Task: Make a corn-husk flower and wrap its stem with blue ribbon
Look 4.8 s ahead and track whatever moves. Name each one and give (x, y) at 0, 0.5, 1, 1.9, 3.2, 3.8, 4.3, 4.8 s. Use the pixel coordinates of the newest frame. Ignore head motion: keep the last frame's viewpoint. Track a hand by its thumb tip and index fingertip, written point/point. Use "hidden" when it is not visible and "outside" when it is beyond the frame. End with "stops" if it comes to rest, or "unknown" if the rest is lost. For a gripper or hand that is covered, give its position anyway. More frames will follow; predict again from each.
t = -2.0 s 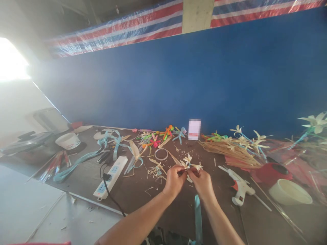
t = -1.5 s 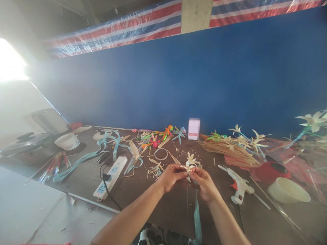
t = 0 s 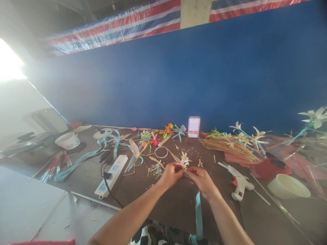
corn-husk flower sprig: (184, 163) (184, 164) (184, 166) (184, 167) (165, 158) (185, 165) (190, 165) (192, 165)
light blue ribbon strip: (198, 211) (201, 213) (201, 213) (199, 214) (199, 196) (198, 199) (196, 190) (196, 189)
left hand: (184, 171)/(185, 172) (185, 173)/(186, 174) (184, 175)/(186, 174) (180, 174)/(183, 174) (165, 166)/(167, 165) (184, 175)/(188, 173) (188, 173)/(190, 173) (189, 172)/(190, 171)
right hand: (186, 172)/(186, 175) (188, 174)/(188, 175) (187, 174)/(187, 177) (186, 174)/(186, 179) (209, 200)/(212, 203) (188, 175)/(186, 176) (191, 174)/(189, 175) (191, 172)/(189, 173)

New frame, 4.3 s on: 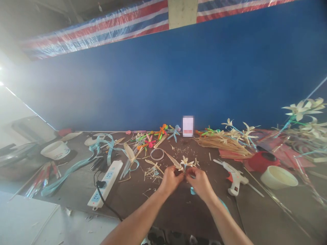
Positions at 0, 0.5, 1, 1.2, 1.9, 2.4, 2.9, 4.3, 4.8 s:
light blue ribbon strip: (194, 191) (193, 190) (193, 190) (193, 190) (193, 189) (193, 191) (193, 192) (226, 208) (228, 214)

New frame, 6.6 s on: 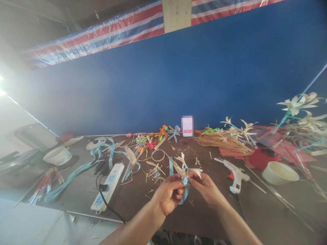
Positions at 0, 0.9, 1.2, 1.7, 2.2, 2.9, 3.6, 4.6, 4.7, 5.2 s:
light blue ribbon strip: (184, 196) (186, 199) (187, 198) (187, 198) (188, 190) (188, 191) (188, 192) (191, 198) stops
left hand: (185, 184)/(183, 178) (185, 180)/(187, 177) (183, 179)/(185, 176) (183, 177)/(184, 175) (185, 174)/(183, 176) (184, 174)/(182, 177) (182, 174)/(182, 172) (185, 177)/(183, 178) (185, 177)/(184, 178) (190, 178)/(189, 180)
right hand: (189, 180)/(188, 182) (190, 177)/(191, 184) (191, 176)/(191, 183) (191, 176)/(193, 182) (189, 178)/(193, 182) (190, 180)/(194, 185) (191, 176)/(193, 180) (194, 183)/(193, 186) (196, 183)/(193, 179) (192, 181)/(188, 176)

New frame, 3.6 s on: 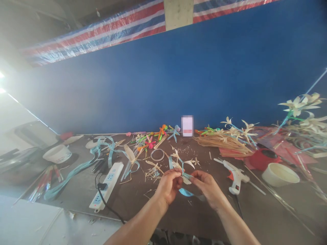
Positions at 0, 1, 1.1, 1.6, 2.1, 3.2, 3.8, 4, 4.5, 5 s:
corn-husk flower sprig: (182, 165) (182, 168) (183, 169) (187, 170) (189, 173) (185, 170) (185, 171) (184, 172) (189, 167) (190, 165)
light blue ribbon strip: (186, 193) (189, 198) (189, 196) (187, 197) (188, 197) (188, 195) (187, 196) (187, 197) (189, 194) (190, 199)
left hand: (181, 175)/(181, 172) (184, 177)/(181, 178) (184, 177)/(182, 178) (188, 178)/(188, 181) (189, 182)/(189, 182) (186, 178)/(185, 178) (186, 178)/(186, 180) (186, 179)/(185, 181) (190, 177)/(189, 175) (192, 175)/(191, 174)
right hand: (190, 176)/(192, 180) (193, 183)/(192, 186) (195, 183)/(192, 179) (191, 181)/(186, 176) (191, 181)/(188, 178) (190, 180)/(188, 177) (188, 181)/(188, 184) (188, 181)/(188, 184) (191, 176)/(191, 178) (192, 174)/(192, 177)

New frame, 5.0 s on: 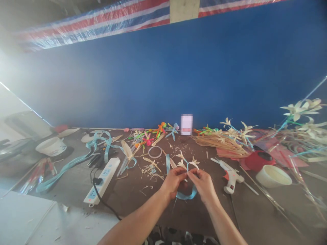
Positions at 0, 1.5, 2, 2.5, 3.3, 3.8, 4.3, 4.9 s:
corn-husk flower sprig: (188, 164) (189, 161) (192, 161) (189, 160) (194, 161) (197, 162) (194, 163) (187, 157)
left hand: (189, 174)/(188, 172) (189, 174)/(190, 176) (188, 169)/(191, 170) (185, 169)/(186, 169) (186, 170)/(190, 169) (187, 168)/(189, 173) (188, 168)/(186, 171) (186, 164)/(187, 164)
right hand: (189, 172)/(189, 176) (191, 169)/(192, 172) (191, 168)/(192, 172) (188, 169)/(189, 171) (190, 166)/(191, 169) (192, 167)/(193, 167) (191, 167)/(192, 168) (189, 167)/(188, 166)

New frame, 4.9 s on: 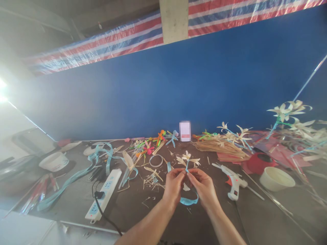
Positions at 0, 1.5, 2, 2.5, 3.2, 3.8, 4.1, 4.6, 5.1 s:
corn-husk flower sprig: (187, 163) (194, 198) (175, 167) (176, 162) (178, 162) (177, 160) stops
light blue ribbon strip: (189, 201) (179, 173) (188, 174) (187, 201) (186, 199) (187, 201) (188, 202) stops
left hand: (186, 171)/(187, 171) (174, 190)/(177, 195) (170, 177)/(171, 180) (176, 173)/(176, 174) (175, 174)/(173, 175) (176, 171)/(177, 171) stops
right hand: (189, 174)/(188, 173) (176, 151)/(171, 138) (184, 162)/(181, 158) (179, 170)/(173, 164) (180, 173)/(180, 176) (179, 177)/(182, 180) (182, 178)/(184, 180) (185, 178)/(186, 181) (183, 175)/(186, 180)

